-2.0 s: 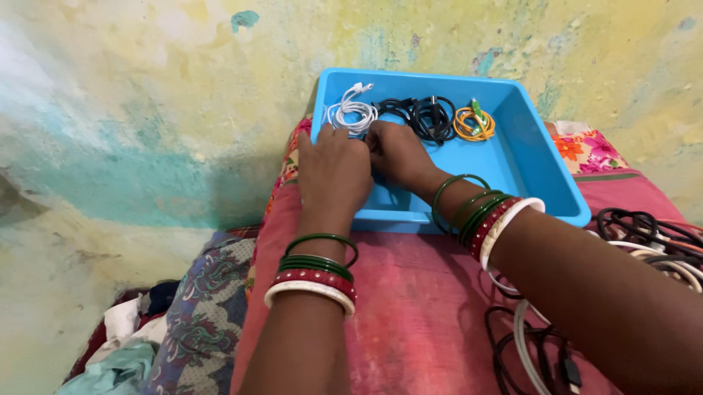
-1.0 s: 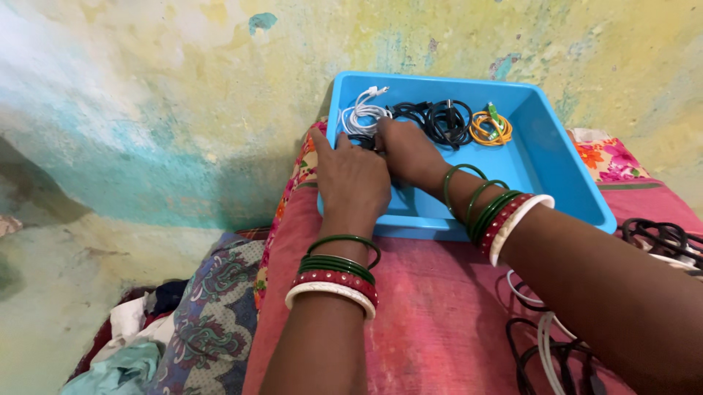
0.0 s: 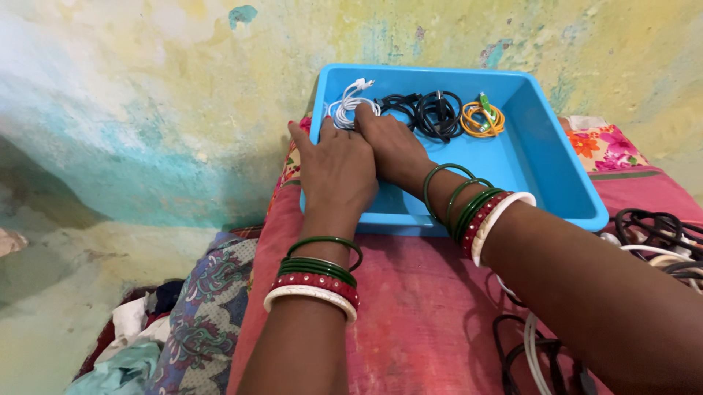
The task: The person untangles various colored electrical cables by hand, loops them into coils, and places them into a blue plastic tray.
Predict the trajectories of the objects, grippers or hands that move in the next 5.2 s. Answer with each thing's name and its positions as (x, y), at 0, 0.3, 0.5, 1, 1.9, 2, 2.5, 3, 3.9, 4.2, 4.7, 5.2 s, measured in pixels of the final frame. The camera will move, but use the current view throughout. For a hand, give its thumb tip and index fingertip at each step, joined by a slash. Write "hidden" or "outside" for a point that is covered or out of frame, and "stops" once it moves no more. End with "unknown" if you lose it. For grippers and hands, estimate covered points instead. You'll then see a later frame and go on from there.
long white cable: (533, 349) (533, 349) (533, 349) (533, 349) (533, 349) (533, 349) (598, 342) (580, 323) (600, 331) (587, 328) (560, 326) (532, 316)
tangle of black and cream cables: (657, 255) (657, 255) (657, 255) (657, 255) (657, 255) (657, 255) (657, 255) outside outside outside hidden hidden
left hand: (355, 157)/(350, 147) (358, 161)/(349, 152) (360, 160)/(350, 147) (354, 159)/(354, 145) (567, 180)/(560, 173) (597, 198)/(597, 185) (643, 285)/(645, 247) (633, 280)/(599, 269) (700, 322)/(626, 325) (664, 372)/(629, 364) (558, 306)/(580, 300) (554, 316)/(562, 314)
right hand: (355, 140)/(364, 124) (362, 139)/(367, 122) (361, 139)/(366, 125) (367, 148)/(363, 122) (535, 191)/(528, 180) (574, 196)/(567, 183) (639, 263)/(621, 246) (648, 276)/(624, 259) (654, 290)/(645, 269) (650, 294)/(640, 274) (651, 355)/(644, 308) (610, 321)/(594, 319)

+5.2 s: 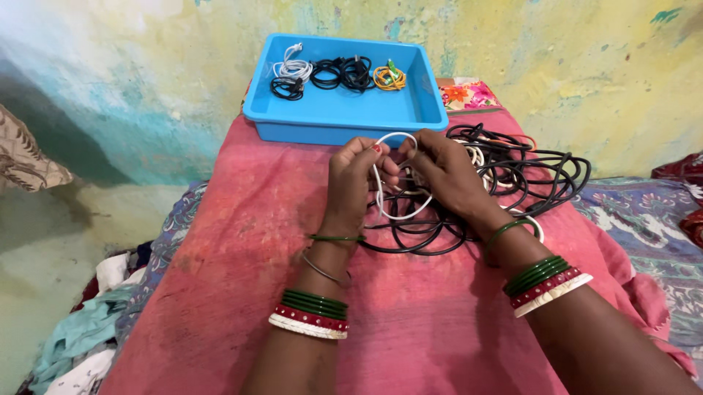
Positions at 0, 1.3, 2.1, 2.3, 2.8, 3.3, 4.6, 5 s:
long white cable: (389, 176) (415, 156) (380, 3) (371, 66) (381, 125) (385, 103) (369, 128) (380, 97)
tangle of black and cream cables: (467, 192) (467, 192) (411, 202) (406, 215) (409, 219) (415, 209) (406, 214) (406, 214)
left hand: (375, 146)/(385, 151) (398, 133)/(394, 133) (334, 25)/(345, 45) (370, 74)/(363, 86) (380, 126)/(371, 129) (379, 151)/(377, 157) (343, 125)/(341, 138) (356, 87)/(354, 118)
right hand: (408, 152)/(406, 157) (403, 138)/(396, 105) (439, 49)/(435, 54) (420, 89)/(447, 2) (382, 130)/(394, 123) outside/(455, 19) (408, 135)/(415, 87) (382, 110)/(373, 106)

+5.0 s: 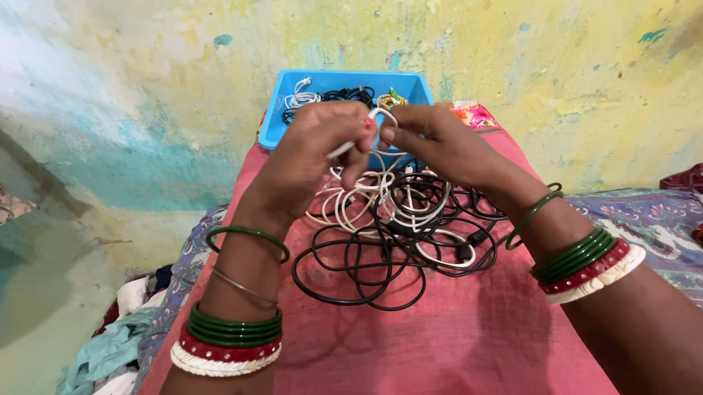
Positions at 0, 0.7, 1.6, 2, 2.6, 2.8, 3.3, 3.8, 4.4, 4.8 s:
long white cable: (382, 129) (357, 132) (439, 116) (444, 136) (417, 142) (425, 124) (459, 143) (433, 140) (418, 165) (428, 154)
left hand: (361, 121)/(360, 148) (358, 112)/(360, 117) (420, 133)/(440, 129) (404, 155)/(412, 169) (389, 147)/(400, 156) (406, 137)/(423, 153) (433, 165)/(430, 170) (424, 191)/(420, 191) (413, 154)/(396, 153) (408, 141)/(417, 147)
right hand: (385, 139)/(377, 135) (390, 125)/(393, 123) (464, 116)/(464, 142) (475, 123)/(457, 149) (461, 148)/(439, 172) (455, 148)/(422, 148) (488, 111)/(468, 106) (420, 161)/(422, 153) (430, 162)/(417, 193) (460, 143)/(431, 179)

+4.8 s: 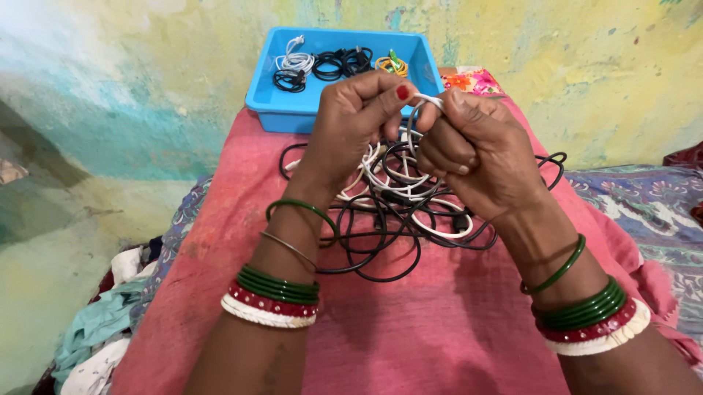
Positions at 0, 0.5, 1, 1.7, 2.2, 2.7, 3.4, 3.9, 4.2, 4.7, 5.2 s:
long white cable: (426, 102) (424, 86) (458, 83) (444, 58) (395, 124) (395, 115) (394, 112) (396, 114) (395, 105) (411, 102) (420, 103)
left hand: (405, 89)/(415, 97) (406, 103)/(430, 87) (422, 141)/(439, 115) (398, 124)/(387, 128) (378, 109)/(373, 122) (315, 114)/(331, 131) (371, 117)/(350, 77) (346, 107)/(345, 116) (340, 115)/(336, 128) (370, 115)/(379, 59) (393, 97)/(393, 107)
right hand: (460, 88)/(429, 127) (486, 62)/(436, 84) (491, 43)/(455, 36) (418, 81)/(423, 85) (397, 133)/(417, 152) (434, 127)/(427, 150) (404, 132)/(402, 160) (433, 116)/(419, 143) (437, 113)/(421, 137) (438, 115)/(423, 140) (449, 99)/(428, 134)

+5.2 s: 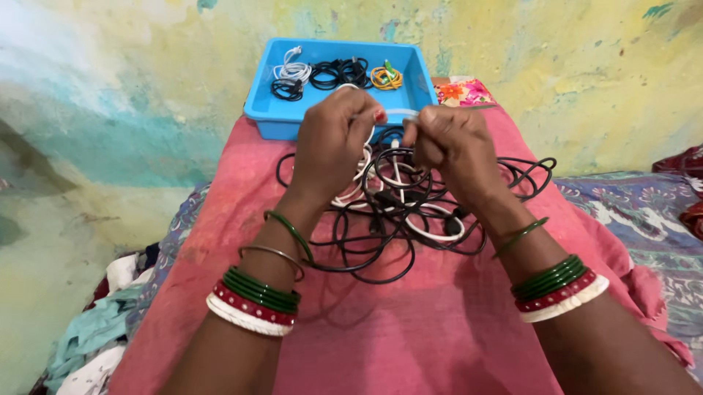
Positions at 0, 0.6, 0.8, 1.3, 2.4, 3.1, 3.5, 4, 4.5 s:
long white cable: (402, 113) (373, 112) (369, 108) (386, 83) (382, 17) (371, 71) (352, 103) (368, 113) (371, 123)
left hand: (375, 107)/(375, 117) (345, 107)/(353, 118) (341, 108)/(351, 116) (360, 105)/(380, 108) (377, 103)/(390, 97) (360, 127)/(354, 125) (352, 102)/(336, 107) (369, 111)/(351, 125) (362, 113)/(362, 129)
right hand: (429, 109)/(410, 143) (397, 112)/(384, 148) (394, 109)/(376, 145) (431, 55)/(390, 76) (364, 18)/(353, 14) (350, 90)/(364, 92) (360, 92)/(363, 120) (379, 114)/(374, 139) (388, 121)/(373, 147)

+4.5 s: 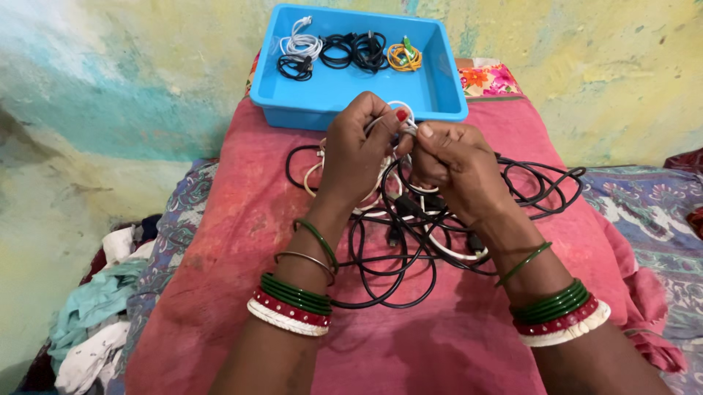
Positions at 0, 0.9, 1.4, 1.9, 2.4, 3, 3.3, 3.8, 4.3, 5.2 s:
long white cable: (408, 124) (401, 140) (406, 148) (426, 131) (472, 109) (490, 117) (485, 88) (472, 83) (483, 130) (507, 93)
left hand: (398, 112)/(395, 129) (390, 132)/(400, 152) (391, 140)/(403, 148) (402, 146)/(397, 153) (405, 152)/(393, 153) (419, 161)/(417, 156) (427, 172)/(420, 161) (408, 179)/(429, 156) (409, 169)/(425, 158) (451, 129)/(487, 123)
right hand: (428, 124)/(408, 152) (427, 132)/(402, 158) (434, 141)/(409, 163) (472, 122)/(440, 140) (541, 103)/(502, 122) (558, 92)/(522, 88) (484, 78)/(466, 81) (444, 90)/(449, 92) (437, 166)/(473, 161) (471, 106)/(484, 112)

